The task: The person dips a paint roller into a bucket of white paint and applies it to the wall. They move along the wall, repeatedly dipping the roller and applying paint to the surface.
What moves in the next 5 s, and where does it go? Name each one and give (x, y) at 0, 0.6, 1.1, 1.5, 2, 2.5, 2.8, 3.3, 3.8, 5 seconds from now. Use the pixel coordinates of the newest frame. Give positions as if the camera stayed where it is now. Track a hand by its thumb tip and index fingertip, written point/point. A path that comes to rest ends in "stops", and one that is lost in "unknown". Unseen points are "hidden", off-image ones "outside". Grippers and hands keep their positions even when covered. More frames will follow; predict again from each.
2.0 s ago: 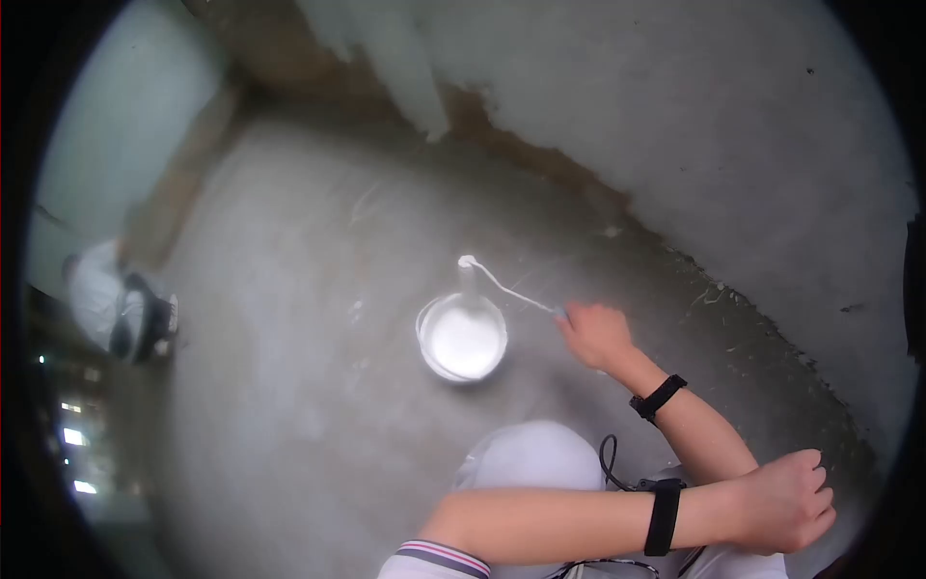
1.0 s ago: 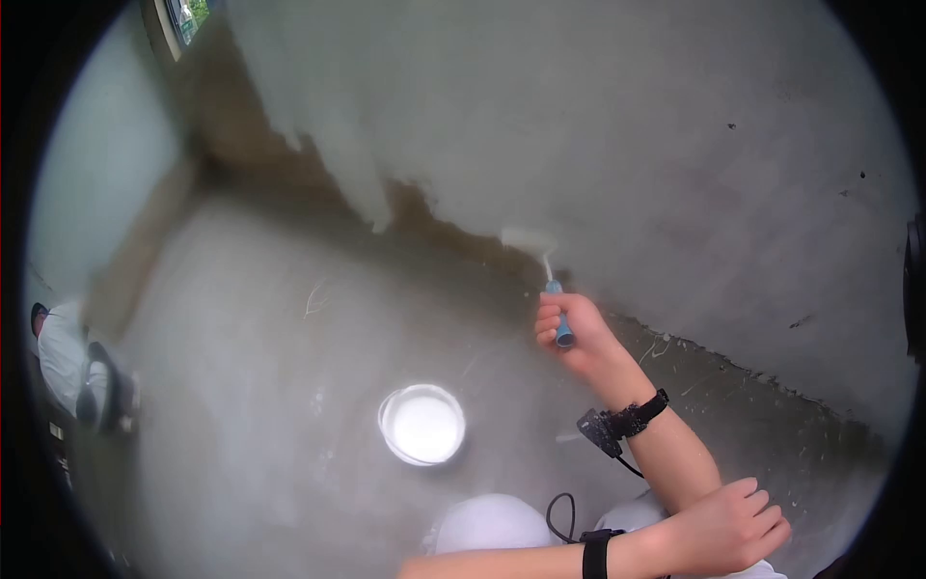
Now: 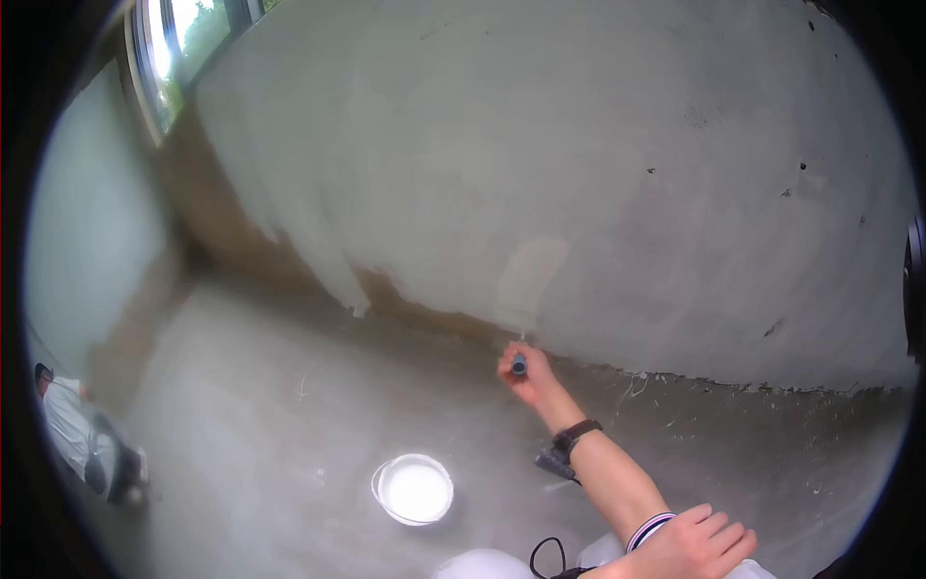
small paint roller with blue handle: (521, 336) (596, 305) (538, 287) (507, 328) (503, 352) (505, 357) (507, 361) (507, 356) (503, 365) (462, 340)
left hand: (731, 559)/(725, 555) (751, 528)/(753, 520) outside outside (410, 570)/(400, 560) (432, 568)/(424, 555) (440, 557)/(434, 545) (448, 553)/(448, 539) (440, 542)/(440, 530) (426, 539)/(428, 527)
right hand: (512, 340)/(516, 348) (582, 307)/(591, 313) (540, 302)/(548, 313) (506, 330)/(510, 337) (518, 348)/(520, 351) (516, 358)/(518, 362) (515, 363)/(518, 368) (512, 363)/(516, 368) (497, 373)/(501, 379) (458, 338)/(460, 346)

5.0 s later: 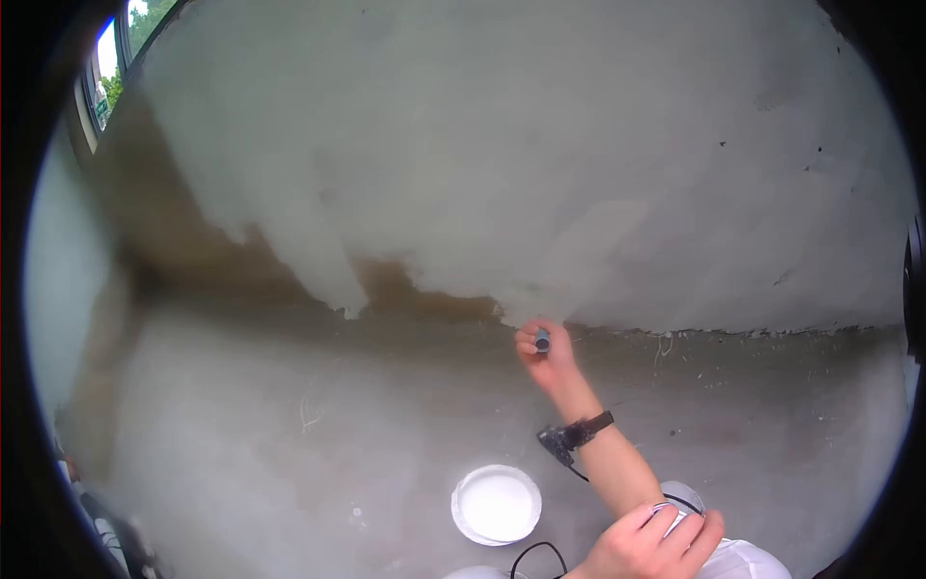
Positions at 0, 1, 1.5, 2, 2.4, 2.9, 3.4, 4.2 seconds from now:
small paint roller with blue handle: (541, 318) (647, 259) (597, 333) (583, 343) (579, 351) (624, 330) (601, 342) (575, 348)
left hand: (699, 537)/(703, 524) (779, 568)/(785, 555) outside outside/(754, 570) (742, 554)/(750, 538) (781, 538)/(782, 527) (773, 499)/(770, 492) (744, 534)/(740, 525)
right hand: (535, 317)/(539, 326) (649, 315)/(633, 330) (596, 362)/(595, 382) (582, 367)/(582, 384) (582, 371)/(582, 383) (635, 332)/(630, 337) (603, 351)/(606, 352) (580, 363)/(584, 364)

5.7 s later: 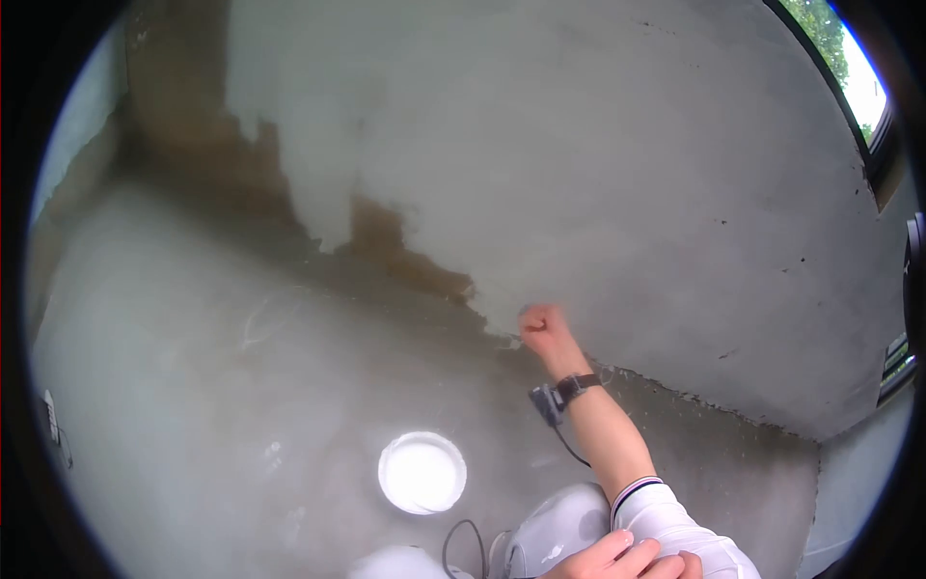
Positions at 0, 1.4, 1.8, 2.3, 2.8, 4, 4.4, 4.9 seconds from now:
small paint roller with blue handle: (527, 304) (470, 307) (558, 283) (486, 321) (544, 261) (465, 287) (445, 299) (460, 254)
left hand: outside/(675, 572) (474, 489)/(468, 482) (479, 456)/(468, 459) (470, 443)/(461, 443) (499, 438)/(485, 436) (533, 513)/(523, 497) (493, 492)/(481, 475) (462, 438)/(454, 431)
right hand: (531, 304)/(538, 306) (485, 307)/(485, 309) (583, 300)/(575, 298) (499, 323)/(503, 328) (576, 275)/(557, 273) (483, 291)/(481, 293) (461, 296)/(469, 297) (491, 250)/(472, 256)

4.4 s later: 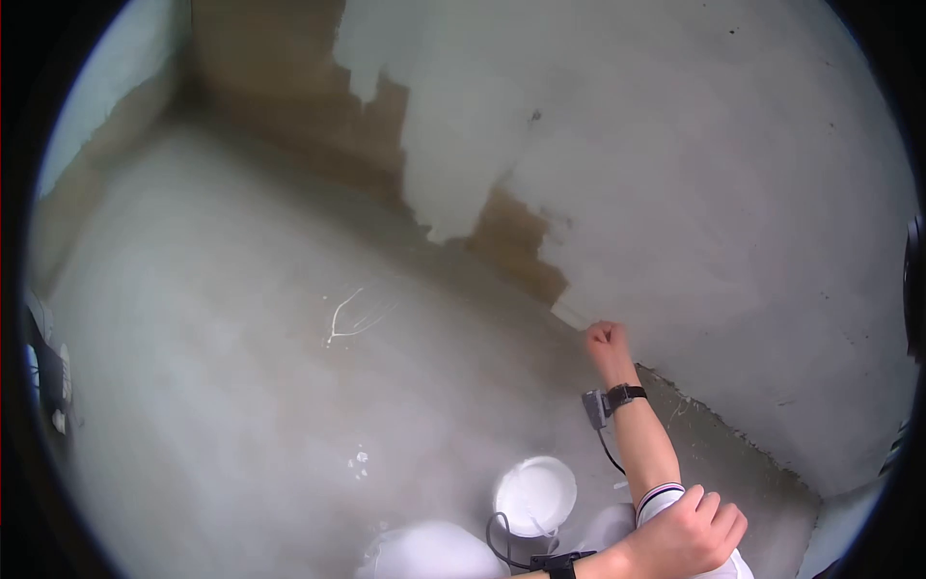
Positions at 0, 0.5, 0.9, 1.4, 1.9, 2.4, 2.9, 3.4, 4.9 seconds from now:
small paint roller with blue handle: (584, 323) (633, 290) (562, 305) (559, 280) (578, 267) (535, 289) (752, 273) (752, 338) (700, 345)
left hand: (719, 538)/(714, 526) (668, 492)/(660, 486) (651, 485)/(644, 473) (691, 522)/(679, 519) (711, 531)/(698, 524) (701, 536)/(693, 528) (736, 567)/(720, 573) (733, 561)/(726, 561) (740, 543)/(748, 534)
right hand: (602, 323)/(610, 325) (669, 296)/(646, 295) (583, 303)/(589, 306) (589, 285)/(593, 290) (610, 268)/(617, 277) (562, 291)/(566, 294) (784, 322)/(763, 302) (751, 375)/(741, 367) (693, 373)/(680, 376)

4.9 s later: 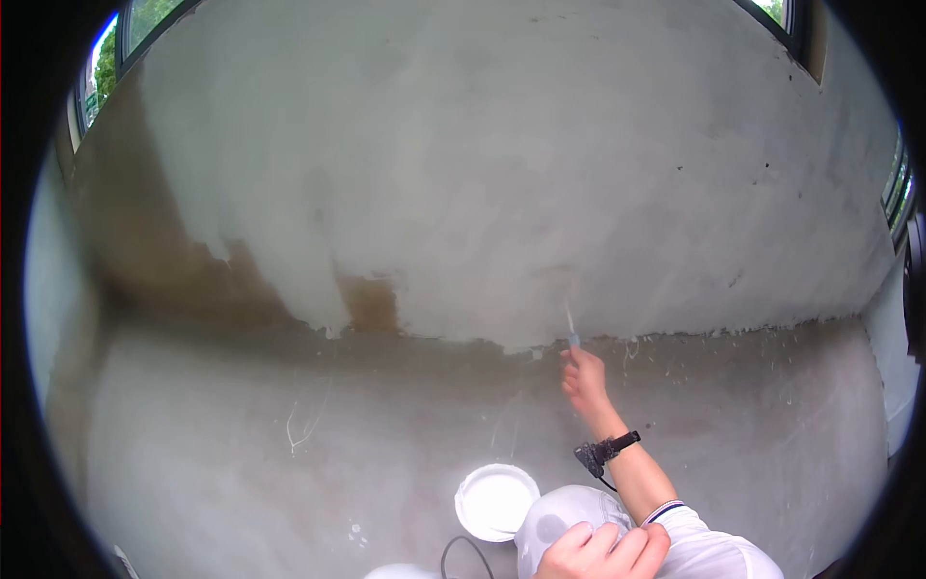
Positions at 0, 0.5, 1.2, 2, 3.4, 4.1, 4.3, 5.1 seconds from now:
small paint roller with blue handle: (569, 314) (521, 227) (506, 299) (588, 319) (529, 260) (587, 258) (473, 226) (563, 245)
left hand: (645, 545)/(648, 534) (623, 544)/(621, 541) (620, 561)/(613, 560) (648, 536)/(644, 540) (633, 491)/(626, 505) (645, 517)/(640, 522) (633, 499)/(626, 508) (594, 545)/(582, 552)
right hand: (577, 344)/(566, 355) (543, 278)/(530, 286) (523, 326)/(531, 326) (608, 338)/(612, 331) (566, 270)/(569, 265) (614, 279)/(618, 271) (508, 251)/(515, 243) (593, 271)/(604, 271)

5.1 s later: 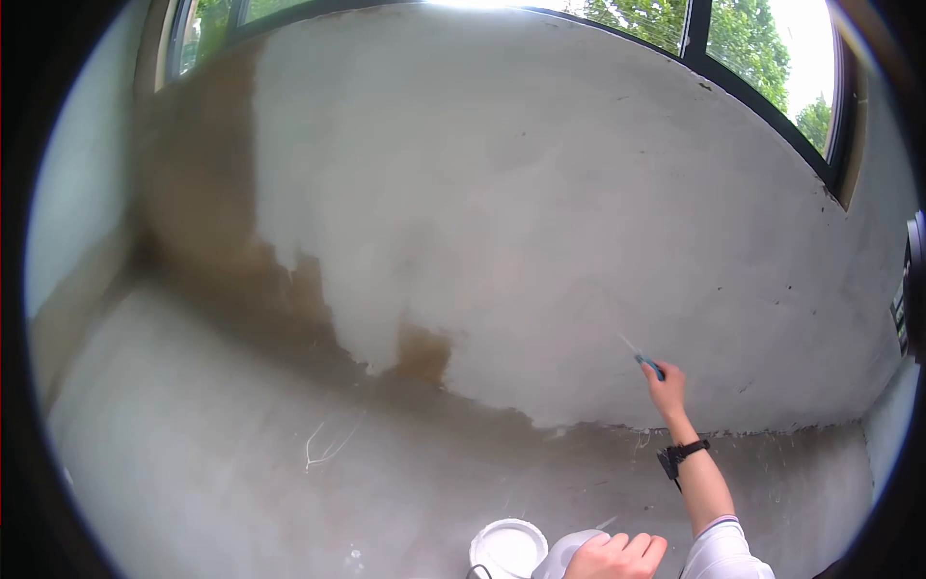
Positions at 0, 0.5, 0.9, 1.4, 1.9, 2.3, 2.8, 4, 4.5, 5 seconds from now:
small paint roller with blue handle: (625, 340) (492, 345) (524, 370) (482, 358) (418, 351) (506, 382) (491, 400) (528, 495) (540, 501) (537, 496)
left hand: (648, 558)/(641, 562) (519, 536)/(522, 538) (530, 492)/(528, 497) (499, 472)/(496, 481) (504, 483)/(504, 490) (481, 476)/(484, 479) (569, 522)/(565, 523) (633, 486)/(623, 487) (659, 487)/(650, 488) (659, 495)/(649, 495)
right hand: (646, 365)/(652, 366) (518, 360)/(532, 361) (539, 389)/(556, 385) (504, 380)/(522, 376) (446, 372)/(459, 373) (527, 405)/(541, 400) (518, 412)/(535, 415) (568, 491)/(573, 490) (576, 498)/(578, 496) (572, 490)/(577, 487)

